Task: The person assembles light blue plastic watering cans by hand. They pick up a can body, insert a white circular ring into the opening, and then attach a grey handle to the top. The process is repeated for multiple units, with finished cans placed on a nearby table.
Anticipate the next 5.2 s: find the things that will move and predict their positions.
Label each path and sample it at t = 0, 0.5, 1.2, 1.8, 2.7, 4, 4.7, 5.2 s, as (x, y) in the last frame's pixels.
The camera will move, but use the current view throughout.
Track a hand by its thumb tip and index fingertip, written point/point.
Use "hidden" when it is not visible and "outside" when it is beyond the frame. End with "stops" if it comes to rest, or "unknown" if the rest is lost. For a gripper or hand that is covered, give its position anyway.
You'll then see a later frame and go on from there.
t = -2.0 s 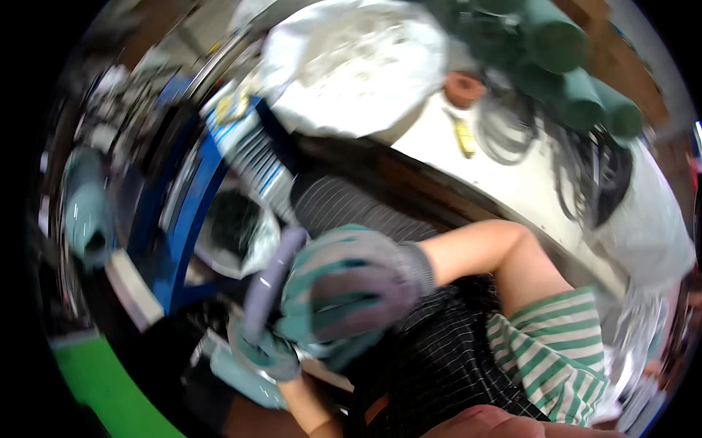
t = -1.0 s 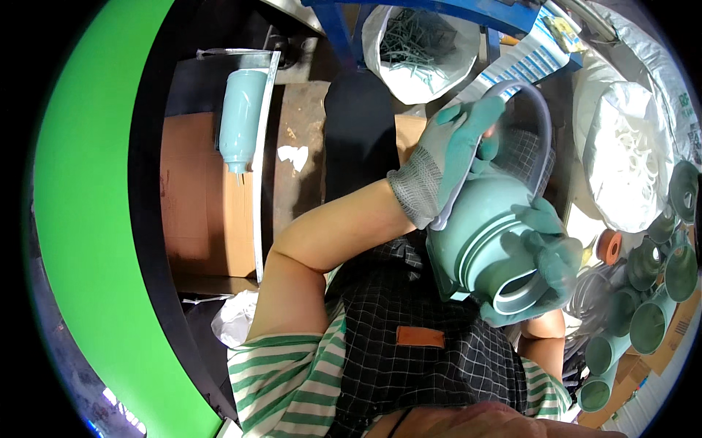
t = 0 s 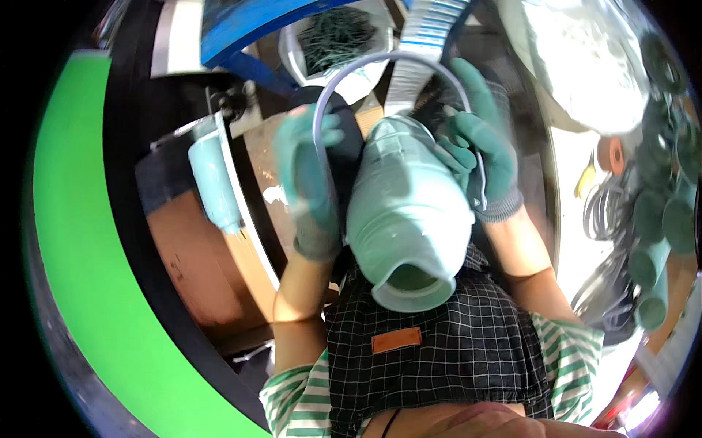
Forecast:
light blue plastic can body: (408, 208) (403, 207) (571, 133) (670, 245) hidden hidden hidden hidden
grey curved handle: (389, 55) (404, 58) outside hidden hidden hidden hidden hidden
light blue plastic can body: (215, 181) (215, 181) (215, 181) (215, 181) (215, 181) (355, 110) (377, 165) (373, 170)
light blue plastic sprue: hidden hidden hidden hidden (232, 234) (262, 206) hidden hidden
left hand: (323, 146)/(326, 129) (420, 279)/(423, 258) (308, 121)/(322, 14) (359, 117)/(361, 78) (248, 232)/(239, 245) (316, 214)/(269, 181) (379, 221)/(379, 191) (380, 234)/(368, 207)
right hand: (465, 125)/(453, 70) (463, 130)/(450, 84) (624, 268)/(637, 245) (667, 218)/(660, 228) (431, 163)/(427, 133) (333, 222)/(319, 149) (358, 195)/(361, 147) (372, 218)/(353, 173)

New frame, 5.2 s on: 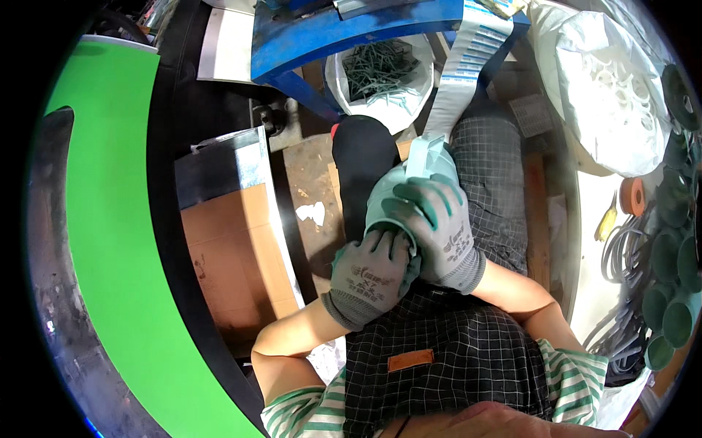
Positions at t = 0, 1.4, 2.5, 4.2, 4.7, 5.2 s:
light blue plastic can body: (408, 203) (410, 120) (445, 194) (444, 185) (434, 194) (434, 194)
strip of blue and white labels: (466, 57) (466, 57) (466, 57) (466, 57) (465, 54) (485, 55)
left hand: (411, 265)/(402, 239) (436, 194)/(398, 111) (460, 216)/(450, 176) (420, 192)/(438, 177) (411, 139)/(414, 119) (463, 110)/(452, 71)
right hand: (404, 250)/(392, 208) (417, 177)/(413, 102) (555, 113)/(552, 110) (453, 229)/(453, 219) (480, 73)/(490, 66) (503, 93)/(498, 91)

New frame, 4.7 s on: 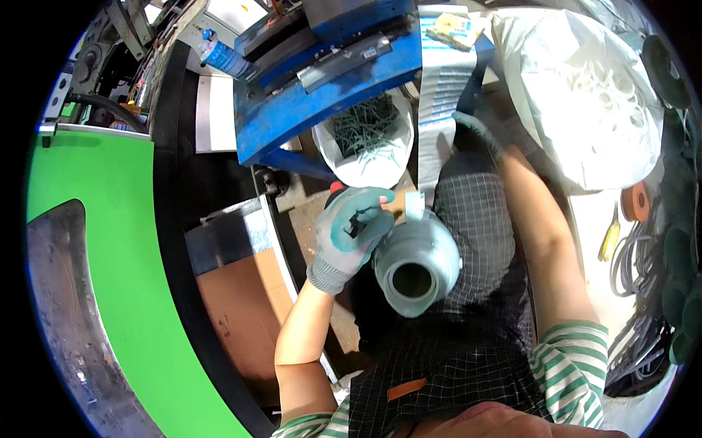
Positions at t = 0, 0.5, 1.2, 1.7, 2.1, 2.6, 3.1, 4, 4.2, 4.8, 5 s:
light blue plastic can body: (417, 263) (417, 263) (417, 263) (426, 244) (421, 255) (424, 251) (513, 200) outside outside outside outside
light blue plastic can body: outside outside outside outside outside outside outside (429, 306) (424, 299) (445, 296) (461, 304)
strip of blue and white labels: (441, 93) (456, 95) (448, 105) stops
small blue and white sticker: hidden hidden hidden (505, 329) (376, 247) (396, 233) hidden hidden hidden hidden hidden
left hand: (385, 216)/(384, 197) (439, 166)/(424, 125) (388, 190)/(383, 182) (478, 321)/(475, 309) (361, 259)/(365, 249) (368, 254)/(341, 240) (392, 62)/(350, 25) (440, 333)/(445, 326) (426, 322)/(431, 320) (427, 331)/(410, 332) (439, 346)/(434, 346)
right hand: (457, 113)/(468, 99) (481, 133)/(475, 132) (507, 133)/(497, 128) (498, 335)/(514, 274) (482, 330)/(522, 271) (487, 329)/(526, 270) (573, 310)/(585, 241) outside outside (610, 269)/(620, 269) (616, 276)/(621, 277)

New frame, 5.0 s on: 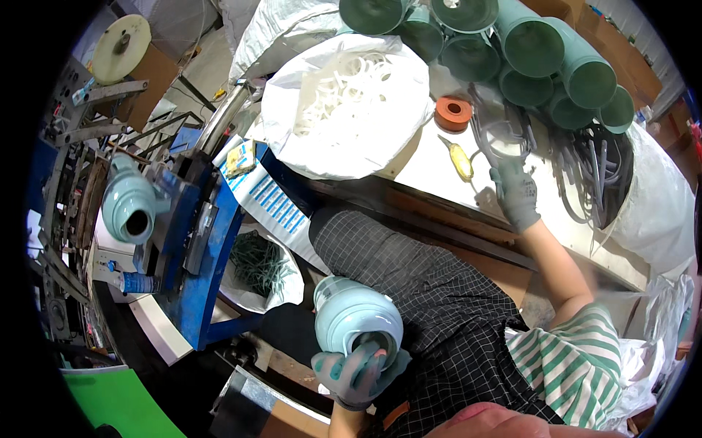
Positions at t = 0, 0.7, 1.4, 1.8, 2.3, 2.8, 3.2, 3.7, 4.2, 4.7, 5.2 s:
light blue plastic can body: (356, 323) (268, 367) (324, 375) (304, 379) (317, 360) (321, 373) (297, 352) outside hidden hidden hidden
grey curved handle: (505, 137) (227, 297) (258, 294) (353, 357) (261, 280) (257, 364) (198, 415) hidden hidden hidden hidden
left hand: (395, 360)/(377, 363) (254, 361)/(263, 361) (271, 324)/(286, 316) (370, 394)/(347, 365) (290, 379)/(272, 367) (371, 378)/(328, 360) (264, 433)/(207, 412) (271, 357)/(254, 331) (296, 336)/(279, 325) (295, 422)/(299, 437) outside
right hand: (494, 173)/(499, 167) (393, 373)/(309, 326) (393, 344)/(357, 308) (372, 310)/(331, 294) (324, 285)/(290, 255) (321, 327)/(288, 302) (370, 253)/(348, 240) outside (415, 71)/(435, 37) (360, 270)/(337, 251) (324, 312)/(288, 291)

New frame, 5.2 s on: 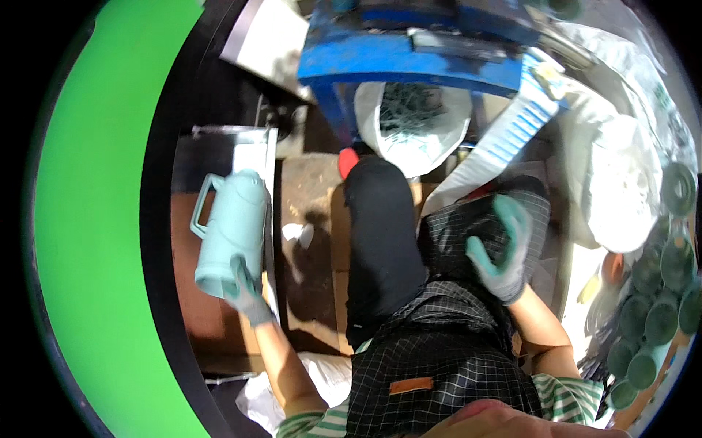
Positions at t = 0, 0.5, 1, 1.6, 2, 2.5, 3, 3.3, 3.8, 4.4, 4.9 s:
light blue plastic can body: (233, 233) (496, 254) (468, 261) (462, 263) (464, 269) (476, 167) (481, 160) (481, 155) (517, 271) (500, 266) (497, 248)
light blue plastic sprue: hidden (574, 281) (470, 303) (471, 270) (470, 243) (467, 202) (476, 196) hidden hidden hidden hidden
left hand: (237, 261)/(229, 257) (393, 185)/(379, 164) (461, 303)/(473, 278) (457, 315)/(459, 294) (452, 327)/(461, 306) (470, 235)/(479, 178) (475, 244)/(493, 207) (471, 245)/(495, 209) (496, 289)/(517, 241) (486, 289)/(514, 247) (485, 273)/(499, 243)
right hand: (474, 240)/(500, 200) (534, 323)/(578, 242) (458, 278)/(474, 244) (448, 292)/(463, 254) (453, 316)/(462, 265) (456, 215)/(477, 158) (464, 201)/(485, 151) (465, 189)/(487, 146) (523, 309)/(540, 240) (601, 165)/(605, 163) (512, 267)/(522, 252)

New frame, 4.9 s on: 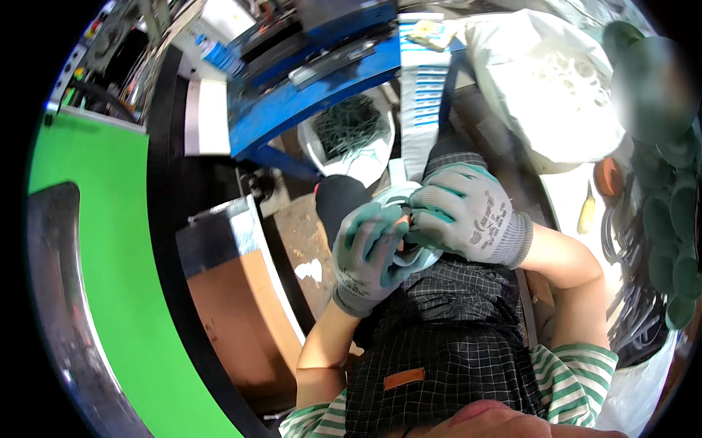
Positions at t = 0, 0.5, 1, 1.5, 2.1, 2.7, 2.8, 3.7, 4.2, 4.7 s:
light blue plastic can body: outside outside outside outside outside outside outside outside outside (345, 14)
light blue plastic can body: (404, 224) (397, 230) (404, 219) (409, 224) (409, 224) (438, 237) (430, 232) (411, 232) (459, 200) (546, 27)
small blue and white sticker: hidden hidden hidden hidden hidden (403, 200) (443, 235) (372, 221) hidden hidden
left hand: (415, 249)/(405, 218) (412, 261)/(385, 221) (384, 225)/(386, 214) (388, 205)/(392, 186) (423, 77)/(416, 69) (395, 210)/(393, 205) (441, 241)/(439, 232) (355, 234)/(344, 232) (366, 127)/(353, 104) (400, 133)/(379, 114)
right hand: (418, 236)/(420, 219) (412, 267)/(409, 244) (412, 259)/(408, 249) (439, 114)/(445, 96) (435, 81)/(434, 74) (503, 247)/(478, 244) (509, 263)/(478, 258) (473, 316)/(504, 239) (522, 288)/(541, 215) (605, 128)/(614, 95)

